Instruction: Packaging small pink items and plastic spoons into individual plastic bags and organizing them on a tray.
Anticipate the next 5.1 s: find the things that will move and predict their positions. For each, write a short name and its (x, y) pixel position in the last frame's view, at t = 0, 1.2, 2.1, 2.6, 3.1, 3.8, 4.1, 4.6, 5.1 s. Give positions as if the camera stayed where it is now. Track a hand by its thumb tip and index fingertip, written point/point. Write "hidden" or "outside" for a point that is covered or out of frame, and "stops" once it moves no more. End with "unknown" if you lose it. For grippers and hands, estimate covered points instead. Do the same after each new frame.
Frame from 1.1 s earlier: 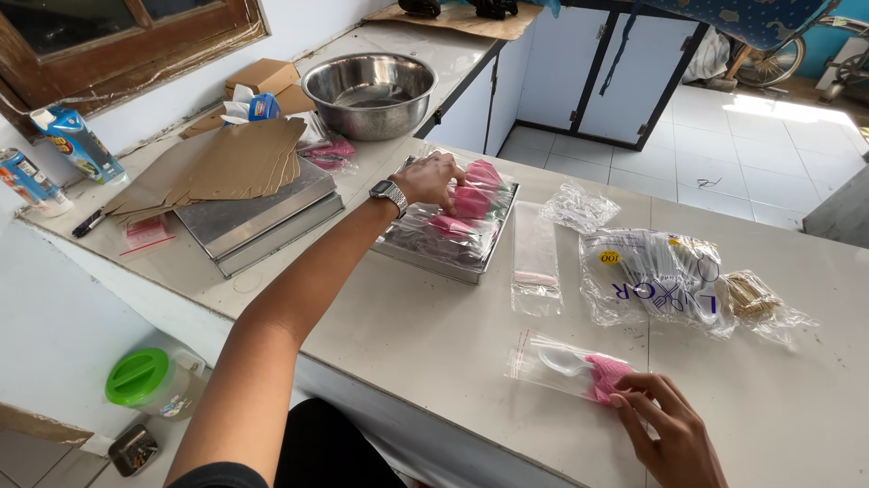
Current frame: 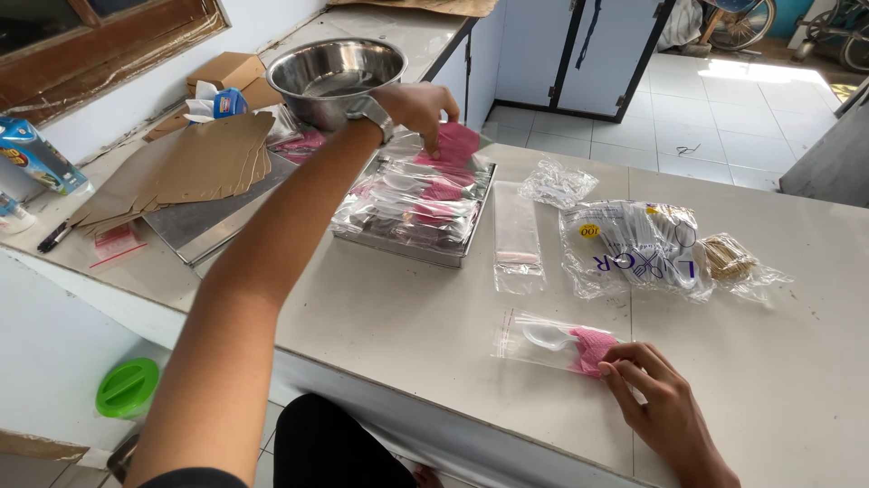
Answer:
clear packet with pink item and spoon: (445, 141) (447, 169) (450, 156) (442, 151) stops
clear packet with pink item and spoon: (561, 344) (561, 345) (557, 341) (589, 358) (531, 230) (418, 205) stops
left hand: (435, 161)/(447, 140) (454, 163)/(453, 157) (455, 193)/(456, 172) (587, 383)/(598, 348) (525, 232)/(564, 236) (438, 213)/(444, 210) (442, 222)/(447, 204) (420, 185)/(409, 162) (385, 160)/(353, 146)
right hand: (605, 369)/(607, 378) (605, 367)/(609, 377) (589, 372)/(580, 354) (633, 357)/(621, 343) (639, 360)/(622, 353) (626, 364)/(613, 366) (625, 366)/(612, 369) (623, 364)/(611, 370) (489, 298)/(498, 249)

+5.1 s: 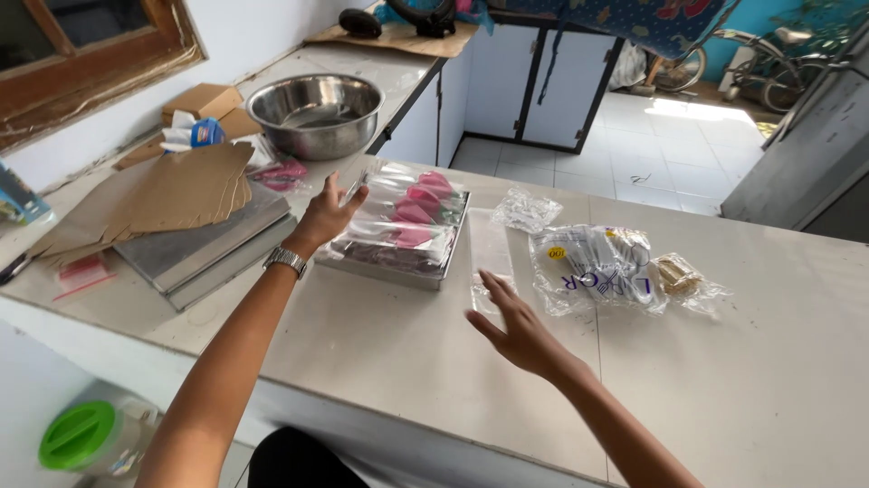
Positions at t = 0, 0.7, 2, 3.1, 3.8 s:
stack of empty clear plastic bags: (492, 256) (498, 241) (493, 236) (492, 249) (492, 252)
left hand: (370, 189)/(337, 176) (536, 299)/(520, 273) (476, 282)/(487, 271) (483, 288)/(483, 285) (477, 284)/(476, 289)
right hand: (473, 317)/(479, 271) (588, 260)/(598, 248) (652, 283)/(644, 291) (660, 280)/(648, 291) (659, 285)/(648, 290)

